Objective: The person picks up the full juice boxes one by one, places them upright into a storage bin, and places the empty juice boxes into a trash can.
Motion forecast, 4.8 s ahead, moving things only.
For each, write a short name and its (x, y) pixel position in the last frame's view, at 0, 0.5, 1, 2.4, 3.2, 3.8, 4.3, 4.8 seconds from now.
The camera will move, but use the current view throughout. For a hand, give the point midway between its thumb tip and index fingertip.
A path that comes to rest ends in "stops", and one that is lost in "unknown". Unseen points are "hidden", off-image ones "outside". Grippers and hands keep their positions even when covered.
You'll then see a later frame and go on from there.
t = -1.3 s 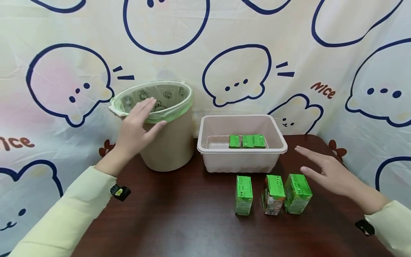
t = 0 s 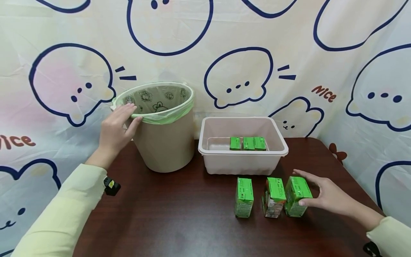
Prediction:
green juice box: (297, 196) (298, 196) (301, 184) (229, 98) (177, 80) (166, 91) (163, 96) (163, 98)
right hand: (291, 184) (291, 188) (296, 177) (224, 91) (171, 71) (159, 85) (156, 93) (156, 96)

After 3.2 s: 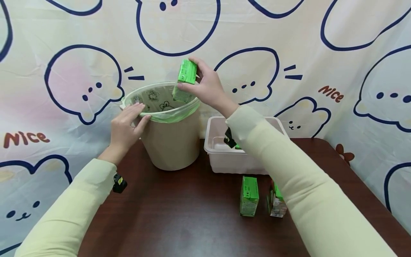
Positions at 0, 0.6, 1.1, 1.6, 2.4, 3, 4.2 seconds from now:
green juice box: (185, 80) (174, 91) (171, 95) (170, 97) hidden hidden hidden
right hand: (179, 71) (167, 84) (164, 93) (164, 95) (171, 86) (210, 96) (262, 158)

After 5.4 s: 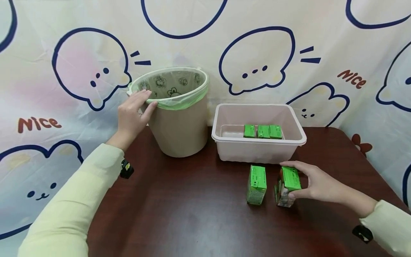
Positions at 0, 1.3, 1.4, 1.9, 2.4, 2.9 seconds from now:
orange juice box with green top: (288, 186) (282, 151) (281, 147) (254, 121) (221, 95) (194, 68)
right hand: (279, 179) (280, 142) (278, 138) (254, 111) (223, 85) (197, 58)

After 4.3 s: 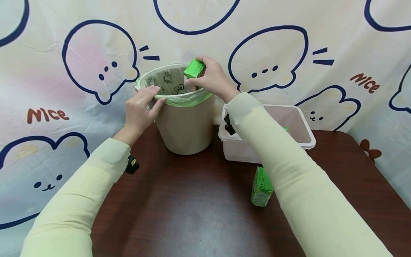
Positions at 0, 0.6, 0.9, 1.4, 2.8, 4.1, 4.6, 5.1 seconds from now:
right hand: (186, 70) (186, 73) (187, 74) (187, 75) (253, 126) (260, 179) (256, 181) (254, 178)

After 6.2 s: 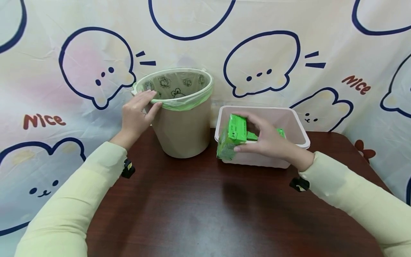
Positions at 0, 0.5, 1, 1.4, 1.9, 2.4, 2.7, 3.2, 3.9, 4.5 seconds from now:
green juice box: (231, 138) (212, 101) (194, 72) (184, 70) (184, 77) (181, 81) (182, 81) (183, 84) hidden hidden
right hand: (229, 132) (210, 94) (192, 64) (181, 62) (179, 71) (176, 78) (176, 78) (177, 78) (183, 78) (204, 84)

